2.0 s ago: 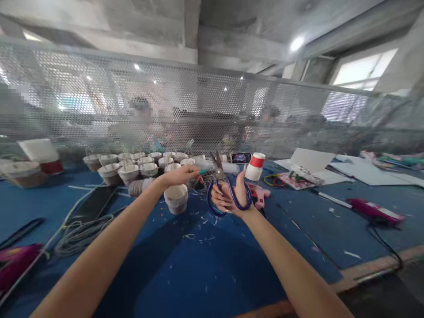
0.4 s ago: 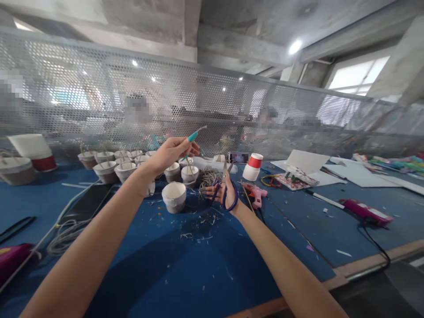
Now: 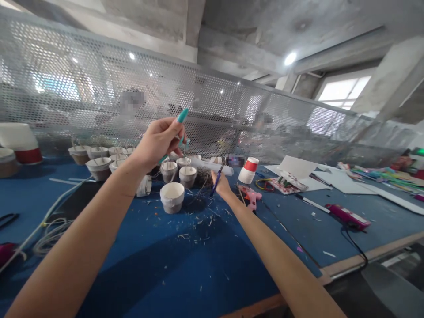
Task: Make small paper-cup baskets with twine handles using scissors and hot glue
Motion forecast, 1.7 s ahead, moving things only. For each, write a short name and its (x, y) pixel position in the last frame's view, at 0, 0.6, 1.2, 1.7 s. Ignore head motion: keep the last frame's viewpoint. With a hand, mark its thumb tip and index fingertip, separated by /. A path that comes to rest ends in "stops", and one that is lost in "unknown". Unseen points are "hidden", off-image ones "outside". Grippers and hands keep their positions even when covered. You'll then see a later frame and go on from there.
blue-handled scissors: (217, 179) hidden hidden (219, 188)
cut length of grey twine: (184, 156) (199, 157) (201, 188) (194, 212)
left hand: (184, 119)/(181, 138) (197, 133)/(194, 143) (185, 166)/(182, 172) (169, 221)/(171, 224)
right hand: (208, 173)/(208, 171) (204, 182)/(203, 170) (220, 195)/(228, 210) (216, 197)/(227, 206)

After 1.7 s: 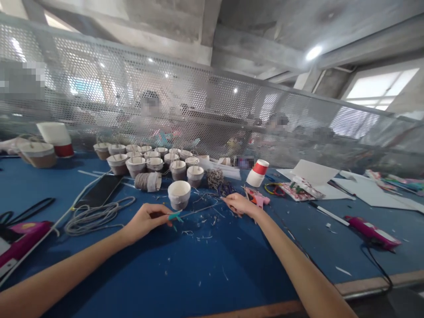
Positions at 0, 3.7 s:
left hand: (173, 217)/(174, 220) (131, 224)/(148, 216)
right hand: (220, 198)/(231, 208) (235, 195)/(236, 195)

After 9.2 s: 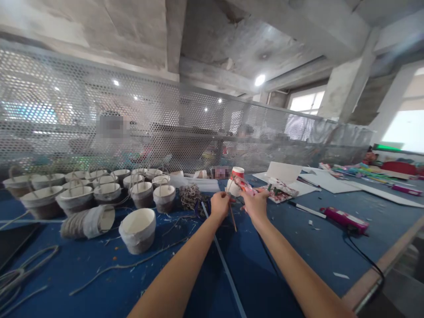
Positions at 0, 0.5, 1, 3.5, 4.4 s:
pink hot glue gun: (248, 189) (276, 178) (261, 182) (230, 196) hidden
left hand: (232, 194)/(231, 194) (225, 194)/(222, 194) unknown
right hand: (240, 191)/(256, 187) (264, 182)/(285, 181) (251, 185)/(270, 185) (225, 198)/(237, 201) unknown

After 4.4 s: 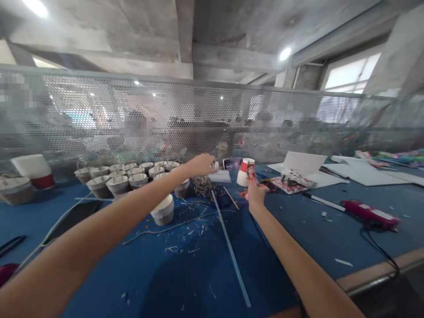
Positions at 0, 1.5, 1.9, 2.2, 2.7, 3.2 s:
pink hot glue gun: hidden (237, 182) (242, 181) (247, 178) (244, 177) (241, 181)
long translucent glue stick: (230, 246) (230, 246) (230, 246) (230, 246) (228, 243) (175, 140)

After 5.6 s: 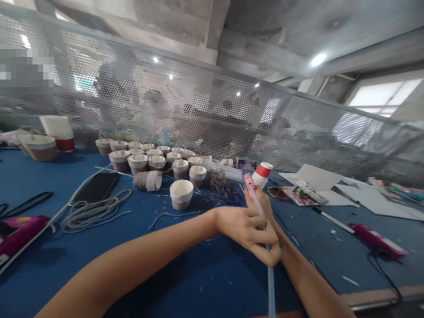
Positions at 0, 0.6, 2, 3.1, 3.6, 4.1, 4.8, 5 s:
cut length of grey twine: (185, 215) (185, 215) (185, 215) (185, 215) (207, 210) (209, 209) (198, 214) (195, 216)
pink hot glue gun: hidden (248, 183) (248, 183) (256, 184) (265, 182) (247, 188) (253, 187) (252, 186)
long translucent glue stick: (269, 243) (275, 254) (286, 258) (303, 246) (329, 244) (316, 220) (315, 231) (319, 231)
left hand: (266, 238)/(269, 249) (264, 228)/(272, 243) (271, 230)/(279, 242) (273, 224)/(287, 222) (218, 200)/(216, 193) (219, 204)/(219, 195) (221, 208)/(219, 202) (220, 208)/(219, 202)

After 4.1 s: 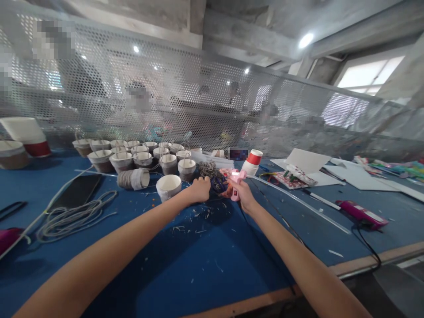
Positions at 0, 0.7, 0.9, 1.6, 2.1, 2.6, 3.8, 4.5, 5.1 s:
cut length of grey twine: (199, 202) (187, 208) (183, 211) (190, 207) (188, 214) (184, 216) (184, 219) stops
pink hot glue gun: (235, 178) (241, 175) (240, 175) (252, 171) (237, 179) (232, 181) stops
long translucent glue stick: (301, 201) (301, 212) (305, 213) (311, 227) (282, 226) stops
left hand: (208, 196)/(208, 187) (210, 199)/(209, 194) (209, 200)/(209, 194) (209, 181)/(214, 178) (198, 200)/(198, 196) stops
right hand: (228, 180)/(228, 184) (234, 177)/(234, 182) (234, 177)/(232, 181) (241, 173)/(242, 179) (226, 182)/(228, 190) (220, 185)/(227, 197) stops

